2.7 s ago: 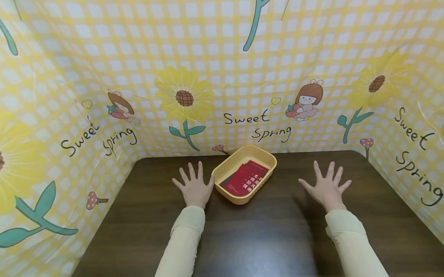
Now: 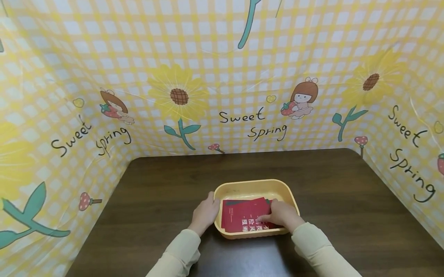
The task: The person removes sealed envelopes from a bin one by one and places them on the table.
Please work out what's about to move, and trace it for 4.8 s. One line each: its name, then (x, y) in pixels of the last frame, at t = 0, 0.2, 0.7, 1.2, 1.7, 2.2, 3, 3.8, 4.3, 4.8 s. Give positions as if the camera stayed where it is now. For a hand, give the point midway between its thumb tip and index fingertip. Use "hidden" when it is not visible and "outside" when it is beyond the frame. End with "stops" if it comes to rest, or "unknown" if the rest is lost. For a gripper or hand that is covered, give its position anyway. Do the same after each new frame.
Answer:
red envelope with large vertical text: (246, 215) (247, 218) (246, 220) (246, 220) (247, 219) (250, 214) (245, 212) (296, 173) stops
left hand: (210, 195) (210, 197) (210, 199) (207, 204) stops
right hand: (257, 214) (258, 214) (255, 214) (255, 212) (258, 206) (258, 197) (258, 206) (305, 179) (312, 178) (313, 179)

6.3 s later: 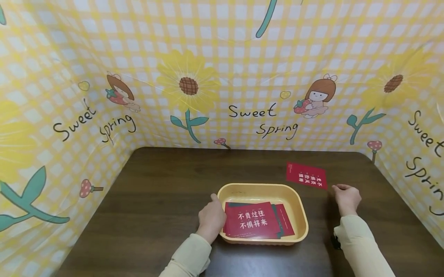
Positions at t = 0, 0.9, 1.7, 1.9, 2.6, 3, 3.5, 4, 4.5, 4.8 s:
red envelope with large horizontal text: (251, 220) (252, 220) (255, 215) (256, 213) (256, 211) (267, 209) (273, 203) (332, 170) (360, 185) (360, 187)
right hand: (327, 185) (260, 220) (264, 213) (266, 210) (263, 201) (273, 198) (286, 196) (340, 177) (372, 193) (372, 194)

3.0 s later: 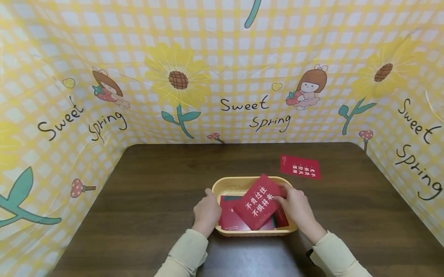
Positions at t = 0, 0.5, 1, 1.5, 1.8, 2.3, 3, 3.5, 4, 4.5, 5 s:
red envelope with large horizontal text: (259, 202) (265, 196) (323, 161) (351, 175) (352, 177) (351, 175) stops
red envelope with two lines of small text: (237, 218) (237, 218) (237, 218) (237, 218) (237, 218) (237, 218) (237, 218) (237, 218) (237, 218) (247, 212) (248, 211)
right hand: (267, 191) (280, 188) (333, 168) (363, 183) (363, 184) (364, 181) (365, 184) (323, 163) (259, 195) (254, 211) (256, 211)

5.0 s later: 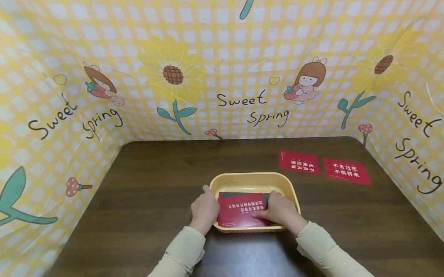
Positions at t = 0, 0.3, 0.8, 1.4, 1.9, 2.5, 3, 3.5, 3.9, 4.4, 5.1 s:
red envelope with two lines of small text: (243, 210) (250, 210) (250, 209) (251, 201) (300, 174) (311, 193) stops
right hand: (254, 208) (256, 209) (258, 204) (262, 188) (313, 174) (318, 191) (311, 192) (310, 193) (312, 192) (311, 190) (260, 196)

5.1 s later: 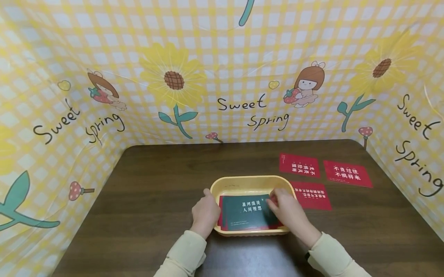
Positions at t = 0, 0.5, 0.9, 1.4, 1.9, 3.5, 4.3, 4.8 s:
green envelope with white text: (249, 212) (249, 212) (251, 212) (249, 209) (249, 208) hidden (358, 200) (357, 201)
right hand: (261, 199) (260, 208) (259, 211) (258, 202) (258, 195) unknown

